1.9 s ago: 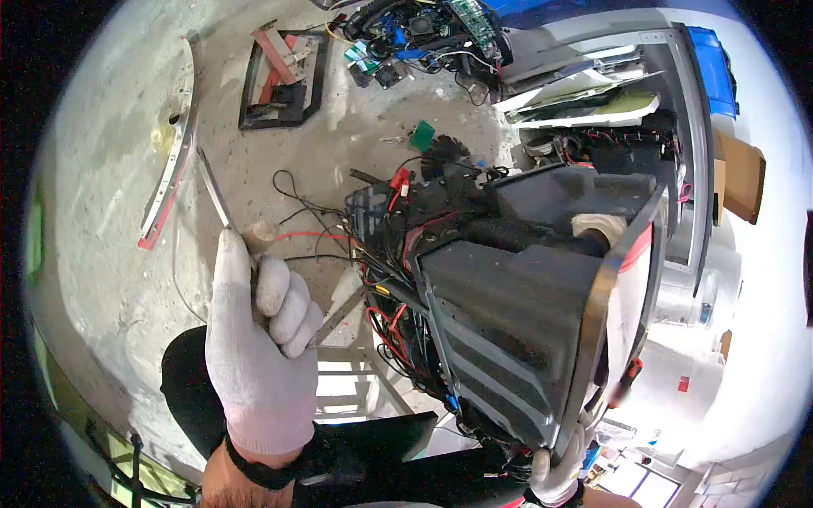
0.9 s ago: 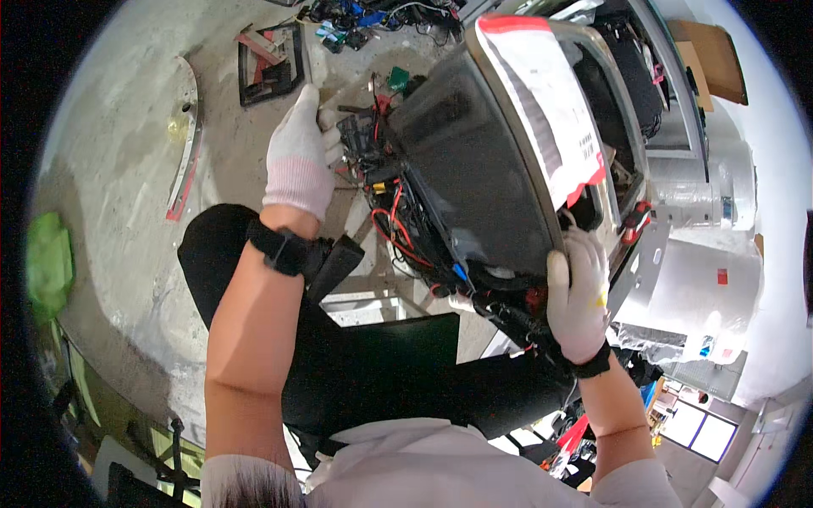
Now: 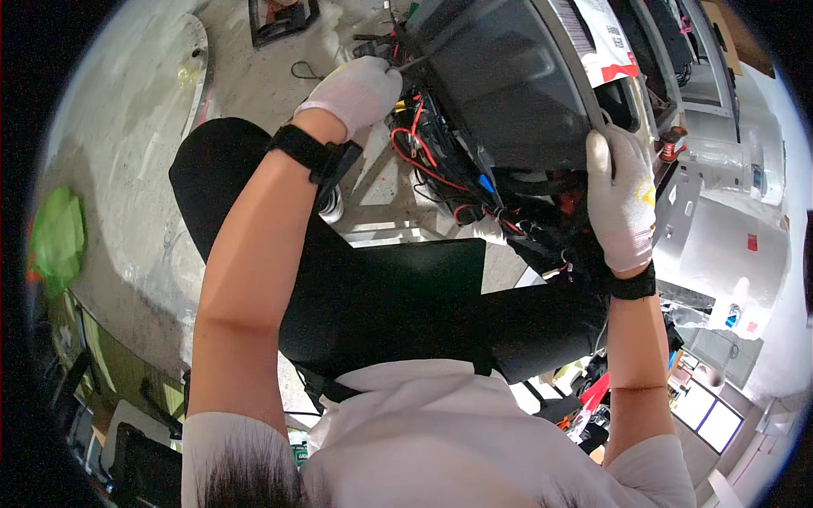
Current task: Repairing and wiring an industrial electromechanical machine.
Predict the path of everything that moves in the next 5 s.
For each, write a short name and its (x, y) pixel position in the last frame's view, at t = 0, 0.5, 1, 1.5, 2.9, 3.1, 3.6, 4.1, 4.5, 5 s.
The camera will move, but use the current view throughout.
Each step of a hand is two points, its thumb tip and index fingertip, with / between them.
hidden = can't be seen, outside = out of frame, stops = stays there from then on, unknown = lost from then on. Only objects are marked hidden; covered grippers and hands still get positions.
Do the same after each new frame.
slim metal tweezers: (409, 65) (415, 65) (445, 91) (413, 115) (422, 123) (415, 121) (405, 132) stops
left hand: (402, 79)/(384, 81) (402, 77)/(390, 81) (432, 100)/(416, 105) (406, 145)/(401, 137) (414, 124)/(406, 124) (411, 126)/(405, 118) (397, 150)/(390, 145) (403, 138)/(390, 137) (403, 135)/(391, 135) (394, 130)/(384, 140)
right hand: (593, 139)/(601, 135) (591, 130)/(596, 130) (583, 95)/(591, 107) (462, 236)/(460, 208) (431, 123)/(415, 133) (419, 115)/(405, 125) stops

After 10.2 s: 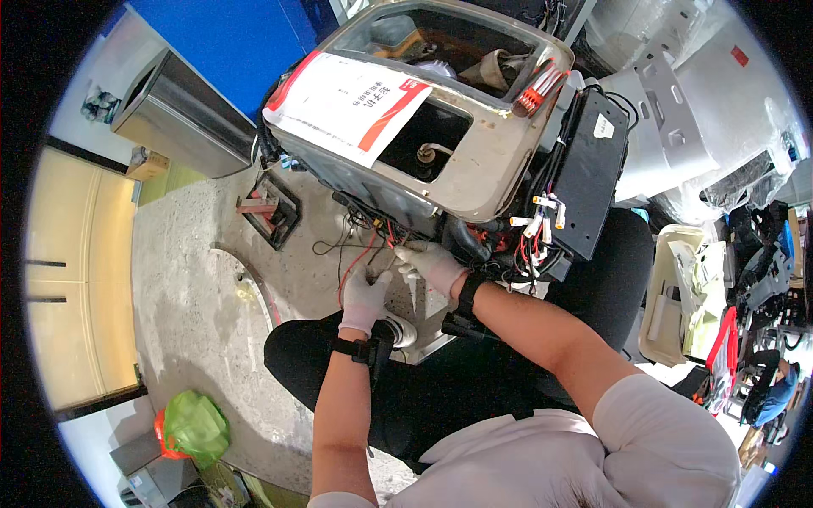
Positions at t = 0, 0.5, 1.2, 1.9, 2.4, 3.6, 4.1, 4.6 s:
slim metal tweezers: (391, 264) (394, 267) (388, 270) (390, 262) (390, 267) (392, 258) (401, 249) (400, 252)
right hand: (396, 250)/(394, 254) (397, 253)/(394, 253) (399, 246)/(393, 248) (398, 243)/(390, 248) (394, 247)/(386, 249) (403, 246)/(396, 249) (408, 241)/(399, 244) (408, 231)/(399, 238)

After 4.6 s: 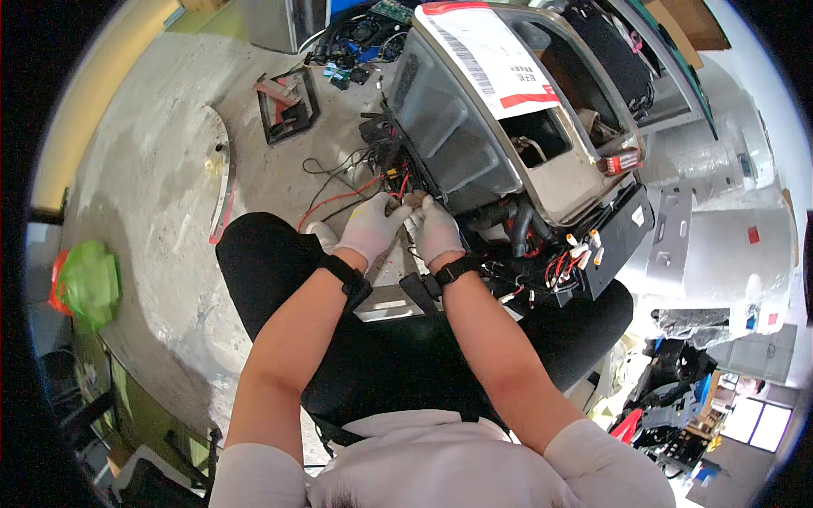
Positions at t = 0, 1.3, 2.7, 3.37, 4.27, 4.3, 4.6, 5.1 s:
slim metal tweezers: (413, 210) hidden (613, 331) (658, 317) (551, 284) (552, 286) (551, 291) hidden
left hand: (401, 209)/(388, 209) (452, 318)/(426, 315) (476, 273)/(467, 267) (487, 280)/(481, 267) (522, 282)/(524, 267) (526, 281)/(527, 268) (557, 308)/(552, 283) (580, 302)/(581, 289)
right hand: (426, 197)/(412, 197) (444, 233)/(430, 246) (648, 367)/(648, 328) (682, 364)/(685, 327) (587, 299)/(573, 278) (586, 300)/(573, 278) (576, 292)/(562, 272) (574, 293)/(563, 275)

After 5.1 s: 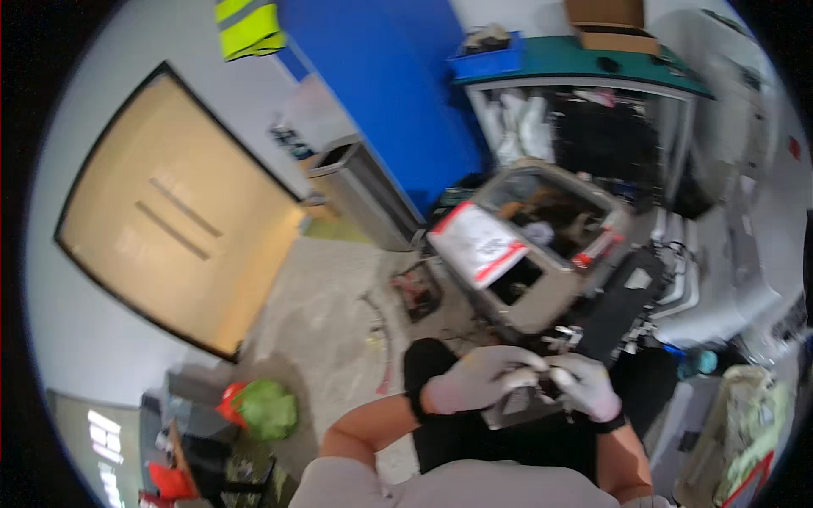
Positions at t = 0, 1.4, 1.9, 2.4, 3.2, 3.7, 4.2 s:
slim metal tweezers: hidden (528, 281) (524, 271) (518, 268) (518, 268) (514, 306) (528, 332)
left hand: (531, 377)/(540, 368) (536, 283)/(542, 271) (527, 276)/(531, 267) (523, 272)/(527, 262) (513, 268)/(516, 262) (505, 304)/(516, 300) (521, 339)/(526, 327)
right hand: (557, 373)/(552, 363) (578, 352)/(572, 343) (577, 353)/(572, 343) (580, 352)/(573, 344) (576, 355)/(570, 344) (575, 357)/(571, 345) (568, 353)/(574, 349)

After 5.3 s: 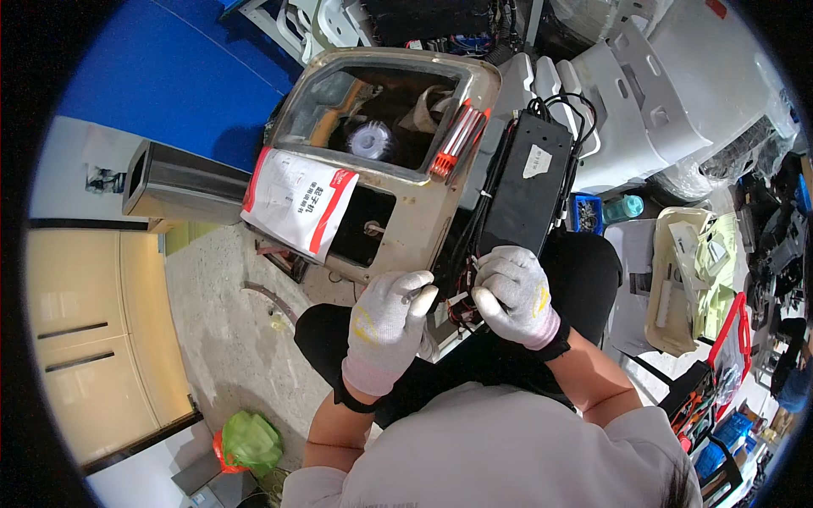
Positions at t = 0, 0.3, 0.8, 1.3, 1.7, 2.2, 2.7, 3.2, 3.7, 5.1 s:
slim metal tweezers: (423, 288) (423, 287) (425, 287) (439, 285) hidden hidden hidden (441, 268) (449, 263) hidden
red and black wire bundle with white tags: (464, 301) (464, 301) (463, 300) (466, 301) (443, 317) (445, 313) (455, 312) (445, 315) (454, 315) (457, 312)
left hand: (430, 294)/(429, 282) (429, 288)/(426, 276) (430, 290)/(428, 278) (440, 289)/(436, 275) (437, 285)/(438, 274) (440, 289)/(447, 273) (445, 284)/(443, 283) (450, 274)/(442, 261) (455, 280)/(442, 272) (447, 290)/(442, 280)

